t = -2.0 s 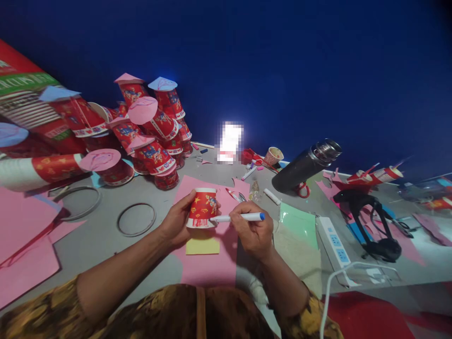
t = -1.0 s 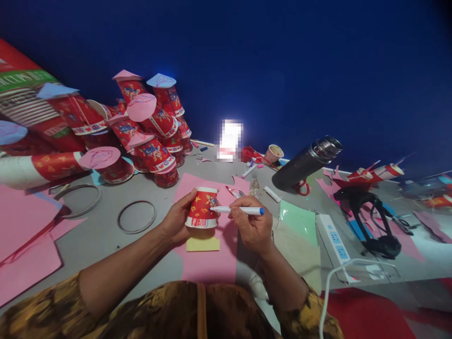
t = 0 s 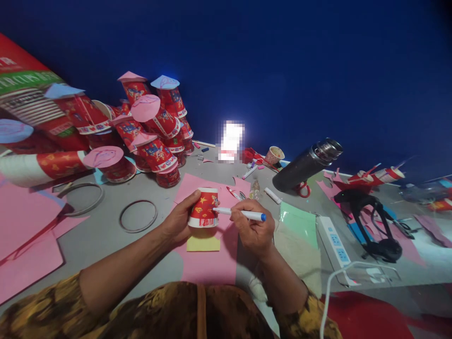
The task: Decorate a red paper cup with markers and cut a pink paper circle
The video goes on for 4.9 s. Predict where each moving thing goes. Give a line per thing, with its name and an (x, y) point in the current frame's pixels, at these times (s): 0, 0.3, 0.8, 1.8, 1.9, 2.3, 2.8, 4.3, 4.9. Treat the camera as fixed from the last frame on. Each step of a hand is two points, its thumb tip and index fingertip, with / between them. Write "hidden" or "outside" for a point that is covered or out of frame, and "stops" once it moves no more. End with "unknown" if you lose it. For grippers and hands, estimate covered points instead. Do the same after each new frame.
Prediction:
white marker with blue end: (239, 213) (238, 212) (236, 215) (239, 213) (242, 212) (240, 212) (233, 220) (233, 223) (230, 226)
left hand: (202, 192)/(213, 195) (204, 193)/(212, 194) (207, 194)/(211, 195) (204, 194)/(212, 194) (202, 193)/(212, 194) (205, 195)/(212, 194) (209, 196)/(213, 196) (215, 198)/(212, 201) (215, 198)/(212, 201)
right hand: (234, 209)/(229, 217) (231, 209)/(227, 216) (230, 211)/(225, 219) (233, 208)/(230, 217) (237, 207)/(233, 215) (235, 207)/(231, 214) (227, 215)/(223, 224) (226, 218)/(224, 228) (223, 223)/(223, 232)

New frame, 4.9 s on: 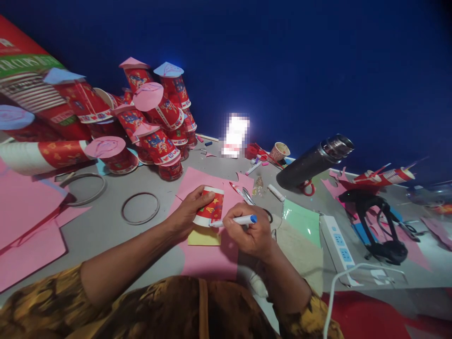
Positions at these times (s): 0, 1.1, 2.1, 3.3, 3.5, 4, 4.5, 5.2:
red patterned paper cup: (210, 207) (211, 208) (209, 206) (206, 197) (207, 197) (196, 192) (198, 199) (204, 196)
white marker with blue end: (234, 221) (242, 211) (245, 208) (258, 182) (258, 187) (251, 187) (254, 191) (256, 190)
left hand: (218, 193)/(215, 196) (216, 193)/(218, 195) (209, 189)/(217, 194) (208, 180)/(221, 186) (207, 180)/(220, 186) (199, 180)/(209, 181) (199, 181)/(213, 186) (200, 180)/(217, 184)
right hand: (227, 218)/(225, 227) (237, 206)/(233, 213) (240, 203)/(238, 212) (261, 177)/(258, 181) (262, 180)/(259, 188) (256, 185)/(249, 188) (257, 186)/(250, 190) (257, 189)/(251, 190)

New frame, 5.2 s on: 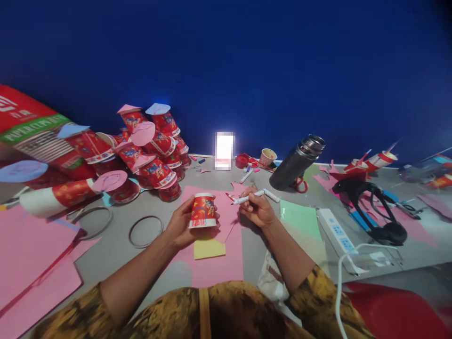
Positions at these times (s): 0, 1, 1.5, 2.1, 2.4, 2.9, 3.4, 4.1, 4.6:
red patterned paper cup: (203, 211) (205, 216) stops
white marker with blue end: (248, 197) (236, 218) (236, 215) (236, 214) (235, 216) (239, 212) (238, 215) (237, 220) (241, 216)
left hand: (198, 196)/(214, 197) (200, 200)/(213, 204) (201, 201)/(213, 205) (202, 202)/(215, 205) (203, 202)/(215, 206) (205, 203)/(215, 207) (207, 203)/(214, 205) stops
right hand: (248, 196)/(245, 198) (225, 220)/(226, 223) (226, 217)/(226, 221) (227, 213)/(227, 220) (225, 214)/(226, 222) (229, 210)/(228, 217) (228, 215)/(226, 220) (228, 216)/(225, 223) (233, 214)/(230, 220)

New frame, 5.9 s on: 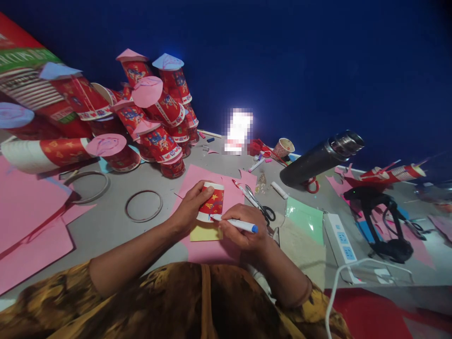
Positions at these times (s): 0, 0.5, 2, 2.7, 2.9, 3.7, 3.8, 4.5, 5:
white marker with blue end: (234, 222) (234, 221) (242, 211) (241, 216) (240, 217) (241, 218) (239, 218) (242, 217) (245, 216)
left hand: (217, 188)/(216, 190) (217, 188)/(217, 191) (209, 181)/(215, 187) (211, 182)/(211, 190) (210, 182)/(212, 190) (211, 184)/(217, 188) stops
right hand: (220, 221)/(219, 225) (221, 221)/(220, 226) (233, 210)/(233, 210) (233, 213)/(230, 216) (232, 214)/(228, 216) (231, 214)/(227, 216) (230, 215)/(225, 217) (234, 214)/(230, 217) (235, 212)/(231, 216)

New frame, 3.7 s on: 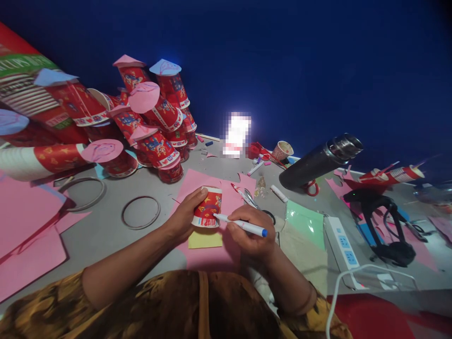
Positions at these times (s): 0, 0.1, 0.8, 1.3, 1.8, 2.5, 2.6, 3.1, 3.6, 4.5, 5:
red patterned paper cup: (208, 207) (208, 208) (208, 208) (209, 209) (209, 210) (209, 209) (208, 207) (206, 200) (206, 205) (202, 196) (203, 192)
white marker with blue end: (240, 224) (238, 225) (242, 224) (245, 222) (238, 227) (250, 221) (252, 218) (248, 208) (237, 219) (234, 185) (246, 183)
left hand: (210, 189)/(216, 193) (211, 190)/(216, 193) (211, 189)/(215, 195) (211, 190)/(218, 195) (215, 194)/(218, 194) (211, 189)/(216, 194) (208, 188)/(216, 196) (202, 183)/(216, 192) (204, 186)/(213, 196) (195, 179)/(212, 185) (199, 179)/(214, 183)
right hand: (230, 221)/(226, 223) (229, 222)/(224, 224) (233, 221)/(229, 224) (234, 219)/(230, 222) (227, 224)/(222, 225) (239, 215)/(236, 220) (243, 213)/(239, 218) (239, 207)/(235, 206) (229, 218)/(224, 220) (233, 200)/(233, 191) (240, 187)/(235, 192)

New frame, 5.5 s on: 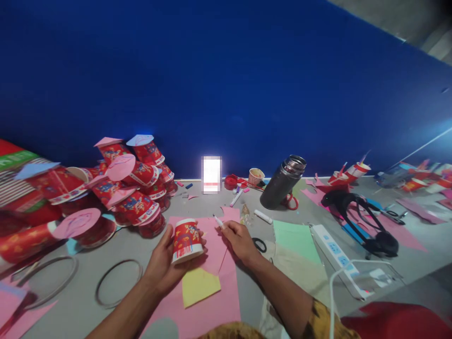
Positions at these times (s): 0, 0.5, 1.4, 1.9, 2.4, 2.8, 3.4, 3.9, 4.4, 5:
red patterned paper cup: (187, 241) (192, 234) (203, 233) (210, 237) (201, 226) (197, 227) stops
white marker with blue end: (227, 218) (228, 219) (248, 221) stops
left hand: (178, 227)/(197, 227) (189, 245)/(192, 217) (209, 257)/(196, 219) (206, 260)/(203, 217) (203, 243)/(191, 214) (205, 239)/(190, 214) stops

